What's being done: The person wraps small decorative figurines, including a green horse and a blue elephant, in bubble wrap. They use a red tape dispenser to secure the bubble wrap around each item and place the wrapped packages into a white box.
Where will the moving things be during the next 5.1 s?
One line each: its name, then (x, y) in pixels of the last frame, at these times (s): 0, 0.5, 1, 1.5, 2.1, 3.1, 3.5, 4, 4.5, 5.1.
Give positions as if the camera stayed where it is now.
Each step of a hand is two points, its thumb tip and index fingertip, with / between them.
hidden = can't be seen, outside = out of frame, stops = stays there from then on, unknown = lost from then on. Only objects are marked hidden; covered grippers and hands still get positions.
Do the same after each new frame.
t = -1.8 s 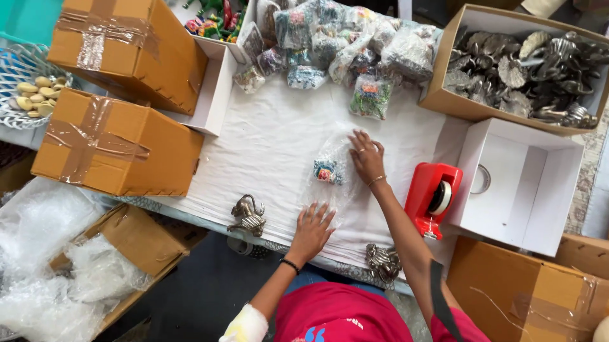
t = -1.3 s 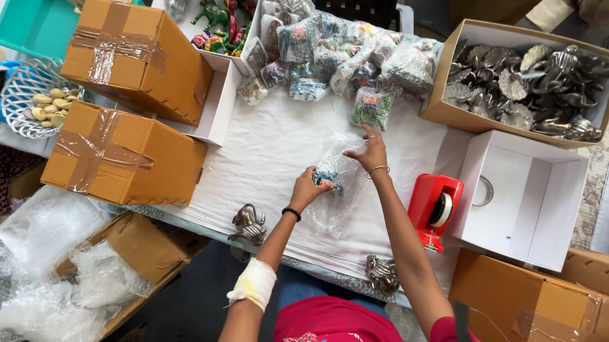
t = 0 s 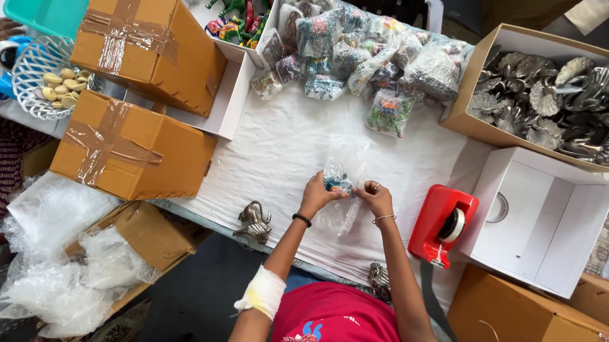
blue elephant figurine: (337, 183) (342, 196) (337, 206) (335, 207) (352, 201) (338, 230) (342, 237) (350, 202) (351, 186) (358, 187)
clear bubble wrap sheet: (341, 188) (346, 199) (347, 211) (328, 219) (350, 211) (354, 217) (355, 227) (365, 194) (353, 201) (359, 186)
left hand: (346, 194)/(325, 176) (343, 202)/(342, 189) (347, 222)/(345, 195) (314, 195)/(331, 193) (337, 216)/(349, 185) (319, 185)/(363, 204) (344, 222)/(361, 220) (349, 198)/(353, 196) (335, 204)/(344, 201) (351, 177)/(336, 188)
right hand: (356, 188)/(362, 190) (364, 196)/(365, 189) (365, 201)/(356, 186) (359, 224)/(328, 223) (357, 216)/(362, 186) (351, 246)/(346, 231) (374, 240)/(376, 220) (367, 211)/(369, 203) (368, 219)/(358, 209) (373, 181)/(378, 205)

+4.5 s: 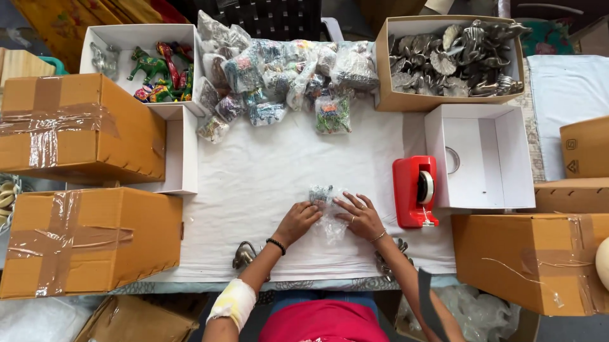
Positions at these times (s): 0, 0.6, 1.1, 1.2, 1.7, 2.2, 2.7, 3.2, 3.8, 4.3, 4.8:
blue elephant figurine: (322, 196) (327, 195) (327, 210) (324, 213) (316, 219) (323, 222) (324, 222) (323, 220) (319, 230) (318, 228) (324, 219)
clear bubble wrap sheet: (328, 209) (328, 194) (327, 210) (324, 213) (323, 219) (326, 225) (326, 222) (326, 221) (322, 231) (320, 229) (325, 218)
left hand: (314, 218)/(321, 212) (319, 189)/(309, 205) (328, 209)/(312, 204) (326, 213)/(314, 202) (321, 226)/(314, 208) (324, 231)/(318, 211) (323, 230)/(323, 208) (319, 227)/(325, 214) (320, 231)/(320, 218) stops
right hand: (348, 219)/(336, 213) (338, 186)/(350, 205) (331, 194)/(343, 199) (327, 196)/(341, 201) (337, 217)/(344, 197) (324, 220)/(320, 210) (333, 237)/(323, 226) (417, 231)/(425, 222) (422, 234)/(419, 230) (388, 252)/(386, 248) (323, 215)/(326, 220)

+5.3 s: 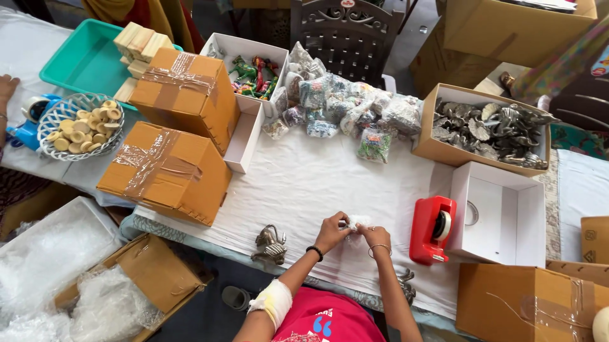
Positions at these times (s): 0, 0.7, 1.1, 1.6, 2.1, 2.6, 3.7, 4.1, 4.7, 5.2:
blue elephant figurine: (352, 226) (352, 222) (361, 221) (364, 219) (353, 224) (354, 227) (358, 229) (357, 231) (362, 236) (362, 244)
clear bubble wrap sheet: (354, 226) (355, 223) (364, 222) (365, 219) (354, 224) (355, 227) (358, 227) (357, 231) (363, 235) (363, 243)
left hand: (353, 229)/(347, 222) (349, 225)/(349, 217) (356, 232)/(362, 226) (362, 209)/(358, 209) (355, 217)/(347, 212) (355, 224)/(352, 219) (353, 226)/(352, 221) (352, 227)/(349, 218) (352, 233)/(359, 228) (355, 239)/(360, 237)
right hand: (357, 225)/(360, 234) (415, 252)/(422, 251) (447, 247)/(447, 249) (441, 267)/(439, 265) (413, 276)/(418, 275) (355, 220)/(354, 216) (368, 219)/(368, 221) (365, 215)/(363, 216) (378, 216)/(375, 214) (360, 236)/(362, 237)

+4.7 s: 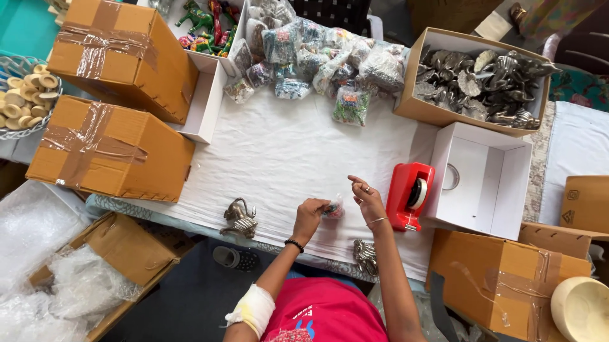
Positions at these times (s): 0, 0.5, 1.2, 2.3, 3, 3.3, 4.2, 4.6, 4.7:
blue elephant figurine: (332, 210) (334, 216) (331, 222) (306, 166) (292, 67) stops
clear bubble wrap sheet: (333, 209) (335, 215) (332, 221) (307, 166) (293, 67) stops
green painted animal figurine: hidden hidden hidden hidden (209, 40) (209, 40) (212, 43) (215, 26) (221, 36)
left hand: (323, 207)/(329, 202) (324, 214)/(330, 212) (316, 229)/(323, 227) (310, 173)/(299, 161) (299, 72)/(291, 64) (286, 77)/(283, 72) (226, 46)/(213, 29) (219, 41)/(215, 20) (228, 49)/(215, 24)
right hand: (352, 186)/(349, 183) (335, 206)/(338, 205) (338, 208)/(339, 201) (348, 179)/(345, 176) (334, 178)/(346, 164) stops

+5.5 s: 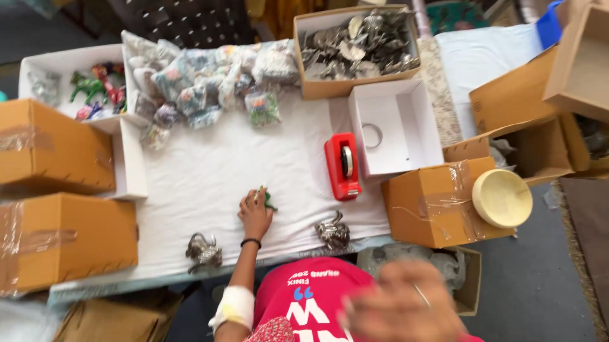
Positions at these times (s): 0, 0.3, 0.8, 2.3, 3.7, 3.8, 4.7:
green painted animal figurine: (264, 199) (258, 200) (267, 207) (264, 186) (267, 194) stops
clear plastic wrap sheet: hidden hidden hidden hidden (221, 147) (220, 149) (238, 173)
left hand: (269, 210)/(265, 189) (264, 208)/(259, 188) (271, 215)/(268, 196) (280, 189)/(267, 174) (206, 152)/(214, 148) (208, 153)/(215, 148) (237, 169)/(243, 168)
right hand: (375, 304)/(367, 304) (341, 335)/(321, 332) (381, 257)/(376, 254) unknown

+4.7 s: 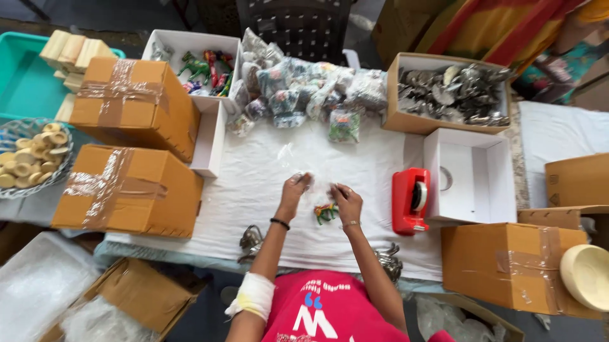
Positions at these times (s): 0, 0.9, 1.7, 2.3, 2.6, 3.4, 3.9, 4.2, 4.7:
green painted animal figurine: (325, 212) (325, 212) (325, 212) (325, 212) (325, 212) (325, 212) (325, 212) (311, 209) (359, 212)
clear plastic wrap sheet: (306, 181) (331, 181) (309, 166) (297, 167) (296, 167) (297, 167) (295, 170) (290, 171) (334, 189)
left hand: (307, 176)/(312, 177) (310, 192)/(310, 180) (313, 177)/(311, 162) (293, 171)/(273, 150) (303, 168)/(302, 158) (270, 155)/(266, 142) (308, 192)/(307, 171) (308, 198)/(305, 182) (328, 187)/(335, 190)
right hand: (333, 187)/(333, 185) (346, 202)/(354, 195) (339, 188)/(347, 178) (317, 166)/(319, 151) (317, 165)/(319, 151) (317, 167)/(321, 156) (325, 171)/(339, 158) (308, 213)/(328, 196) (351, 209)/(362, 211)

